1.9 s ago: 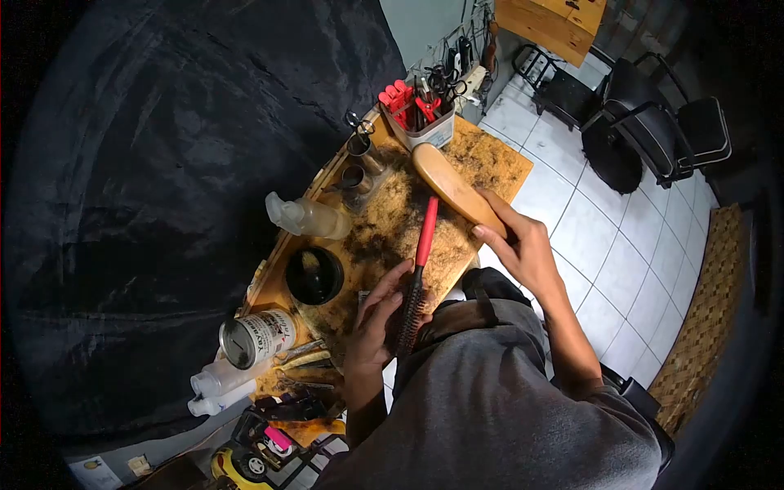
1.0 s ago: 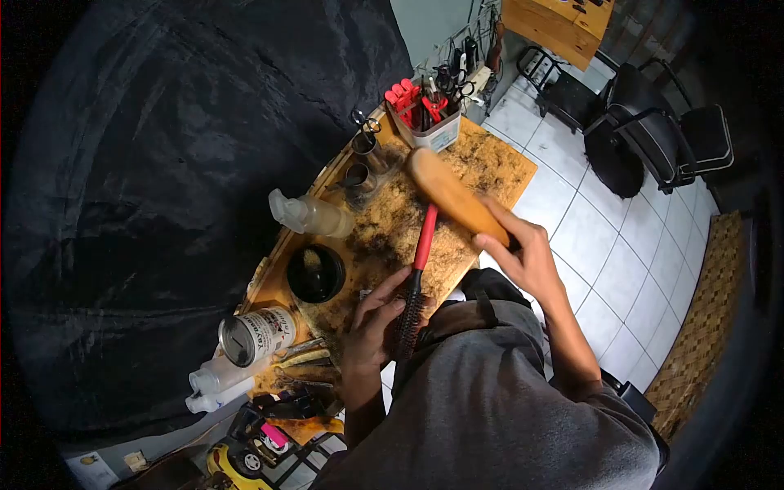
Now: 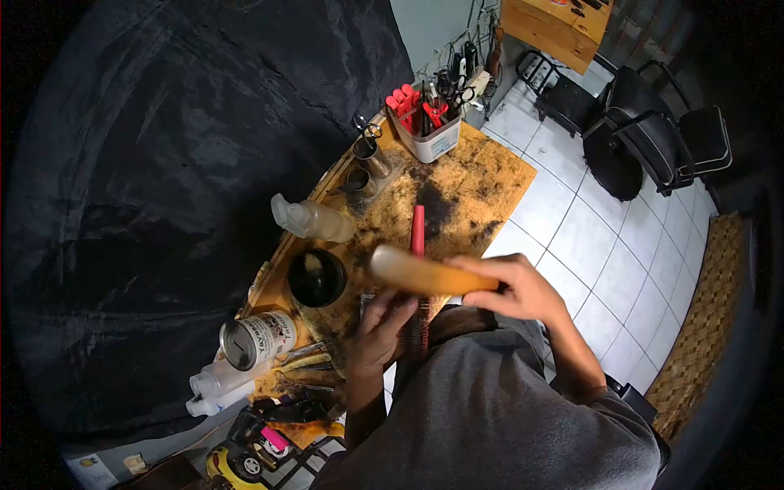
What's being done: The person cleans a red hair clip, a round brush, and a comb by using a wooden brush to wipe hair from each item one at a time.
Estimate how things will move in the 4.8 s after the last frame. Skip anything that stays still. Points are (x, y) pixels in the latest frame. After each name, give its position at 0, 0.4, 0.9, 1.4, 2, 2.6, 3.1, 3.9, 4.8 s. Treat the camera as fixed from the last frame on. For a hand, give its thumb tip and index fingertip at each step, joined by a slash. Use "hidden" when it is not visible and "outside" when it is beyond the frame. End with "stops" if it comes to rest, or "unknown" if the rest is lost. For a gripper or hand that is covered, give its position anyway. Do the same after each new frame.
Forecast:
wooden brush: (436, 278) (440, 262) (437, 274) (435, 245) (445, 216) (427, 268) (429, 265) (424, 279) (433, 272)
round brush with red handle: (418, 298) (407, 287) (412, 294) (408, 286) (406, 289) (403, 291) (401, 286) (406, 298) (405, 292)
left hand: (412, 301)/(408, 267) (407, 303)/(407, 267) (402, 302)/(405, 270) (409, 310)/(404, 269) (393, 307)/(403, 270) (386, 298)/(402, 270) (377, 295)/(398, 270) (386, 298)/(398, 275) (383, 304)/(403, 277)
right hand: (468, 295)/(457, 253) (470, 288)/(462, 250) (467, 288)/(457, 249) (462, 273)/(461, 237) (464, 257)/(464, 217) (459, 285)/(448, 249) (458, 286)/(448, 247) (457, 293)/(448, 251) (464, 288)/(454, 250)

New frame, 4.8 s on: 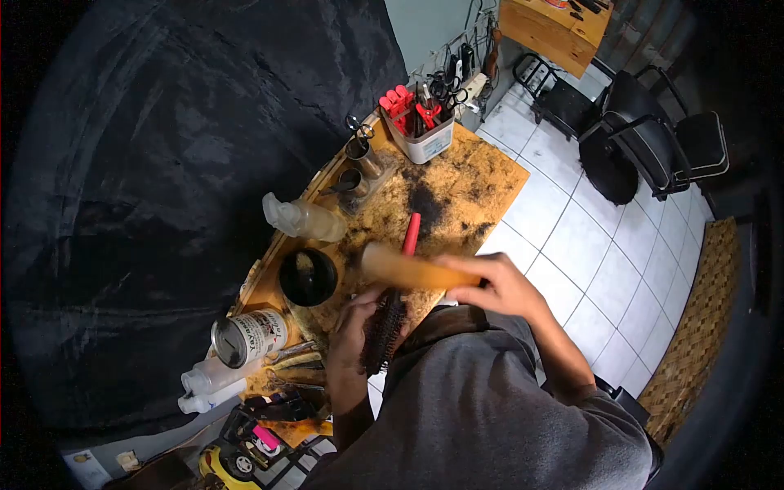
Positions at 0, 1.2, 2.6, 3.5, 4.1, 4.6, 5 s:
wooden brush: (423, 273) (498, 275) (469, 245) (488, 182) (495, 174) (467, 220) (461, 201)
round brush with red handle: (394, 293) (401, 266) (434, 290) (493, 218) (490, 229) (458, 264) (438, 279)
left hand: (372, 304)/(393, 277) (425, 280)/(435, 278) (434, 330)/(436, 323) (489, 235)/(505, 241) (494, 239)/(503, 242) (456, 278)/(473, 286) (430, 295)/(445, 296)
right hand: (453, 290)/(444, 251) (477, 308)/(476, 288) (502, 250)/(499, 237) (527, 177)/(525, 174) (524, 174)/(518, 163) (506, 214)/(504, 204) (496, 210)/(493, 198)

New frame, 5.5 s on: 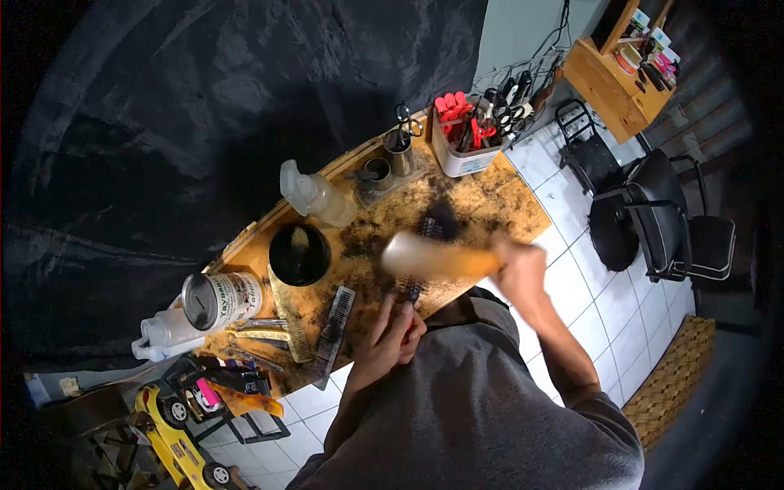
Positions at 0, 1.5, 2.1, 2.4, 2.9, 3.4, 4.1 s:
wooden brush: (450, 261) (435, 296) (486, 199) (437, 290) (475, 247) (478, 213) (443, 278)
round brush with red handle: (414, 288) (418, 274) (409, 301) (414, 274) (408, 313) (414, 293) (418, 254)
left hand: (406, 310)/(419, 323) (402, 306)/(418, 315) (401, 314)/(410, 321) (394, 308)/(413, 323) (417, 324)/(418, 330) (403, 306)/(412, 313) (404, 302)/(416, 306)
right hand: (493, 263)/(487, 246) (482, 262)/(481, 252) (509, 221)/(511, 215) (479, 248)/(478, 244) (497, 237)/(500, 229) (503, 233)/(503, 220) (483, 255)/(479, 243)

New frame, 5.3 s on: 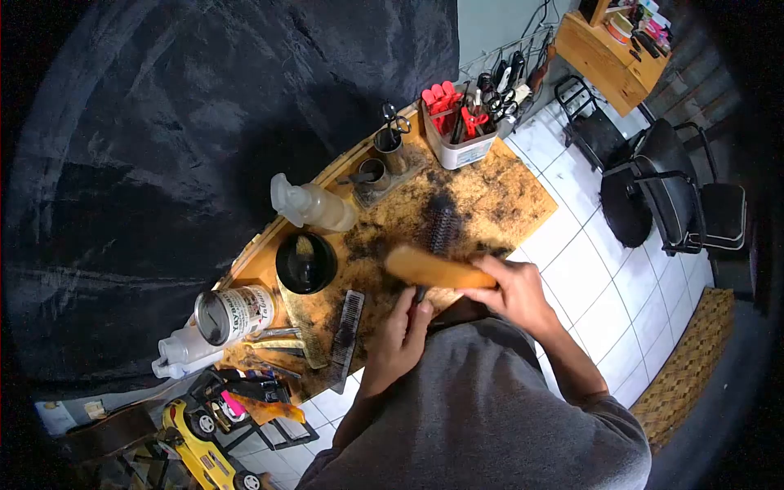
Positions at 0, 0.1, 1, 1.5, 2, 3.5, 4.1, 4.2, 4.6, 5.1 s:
wooden brush: (445, 273) (471, 215) (447, 236) (463, 236) (451, 249) (436, 294) (416, 306) (447, 251) (433, 283) (443, 265)
round brush with red handle: (421, 290) (420, 287) (415, 283) (409, 303) (391, 348) (393, 313) (406, 282) (393, 296) stops
left hand: (424, 306)/(424, 304) (425, 305)/(427, 302) (413, 295)/(420, 301) (403, 316)/(418, 329) (387, 362)/(401, 365) (389, 321)/(404, 323) (389, 305)/(399, 310) stops
right hand: (464, 293)/(474, 261) (481, 251)/(494, 226) (466, 264)/(482, 238) (472, 267)/(489, 247) (456, 291)/(481, 281) (450, 326)/(464, 301) (443, 320)/(461, 297) (460, 282)/(481, 268) (450, 305)/(471, 280) (453, 296)/(473, 268)

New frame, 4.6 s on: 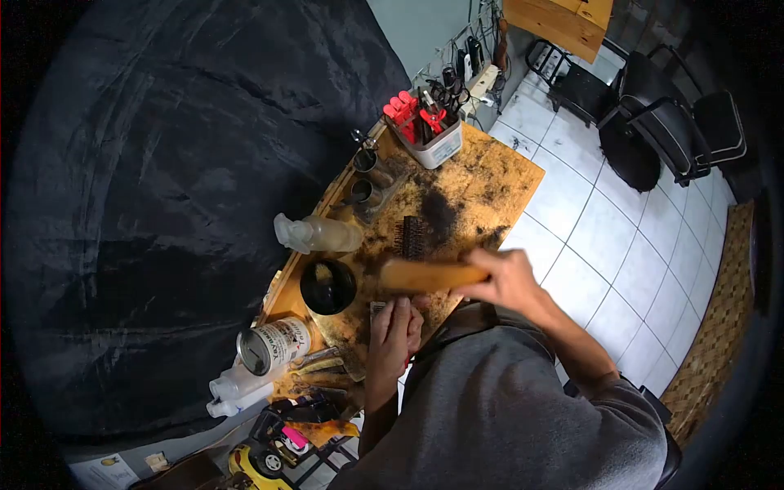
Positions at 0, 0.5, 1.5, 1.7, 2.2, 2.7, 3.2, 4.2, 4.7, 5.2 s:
wooden brush: (437, 276) (441, 256) (457, 222) (438, 280) (439, 285) (440, 299) (439, 300) (432, 307) (430, 298) (422, 291)
round brush with red handle: (408, 295) (407, 296) (406, 296) (405, 300) (418, 306) (422, 276) (418, 278) (420, 284) (413, 278) (409, 308)
left hand: (401, 300)/(419, 305) (401, 302)/(413, 307) (408, 308)/(417, 312) (405, 307)/(417, 311) (419, 310)/(415, 305) (410, 301)/(418, 307) (416, 303)/(422, 305) (412, 304)/(417, 307) (409, 309)/(412, 305) (400, 307)/(408, 305)
right hand: (456, 291)/(473, 264) (456, 282)/(471, 252) (469, 254)/(486, 234) (455, 300)/(464, 273) (459, 306)/(463, 276) (466, 306)/(472, 274) (465, 306)/(471, 279) (459, 314)/(465, 282) (458, 307)/(463, 276) (450, 304)/(462, 274)

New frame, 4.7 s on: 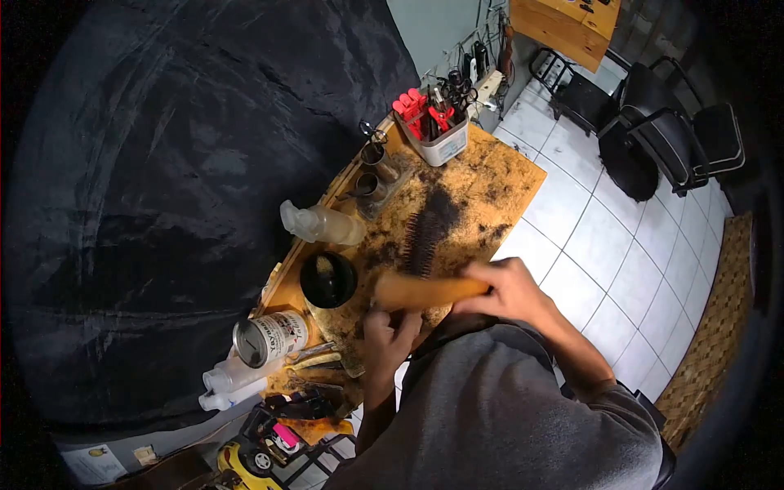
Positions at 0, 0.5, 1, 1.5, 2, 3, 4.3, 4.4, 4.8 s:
wooden brush: (434, 292) (426, 283) (434, 281) (427, 276) (444, 238) (446, 233) (500, 229) (523, 224) (494, 269)
round brush with red handle: (416, 271) (412, 301) (413, 301) (407, 297) (405, 295) (395, 294) (442, 311) (449, 299) (417, 290)
left hand: (412, 302)/(415, 298) (404, 299)/(411, 297) (403, 302)/(416, 302) (392, 301)/(402, 298) (397, 302)/(406, 295) (394, 304)/(405, 302) (434, 316)/(426, 300) (432, 310)/(421, 293) (456, 301)/(435, 274)
right hand: (461, 300)/(466, 271) (454, 296)/(465, 268) (460, 300)/(470, 267) (448, 296)/(459, 266) (461, 272)/(475, 249) (462, 266)/(479, 238) (488, 286)/(487, 238) (500, 270)/(501, 239) (488, 307)/(492, 284)

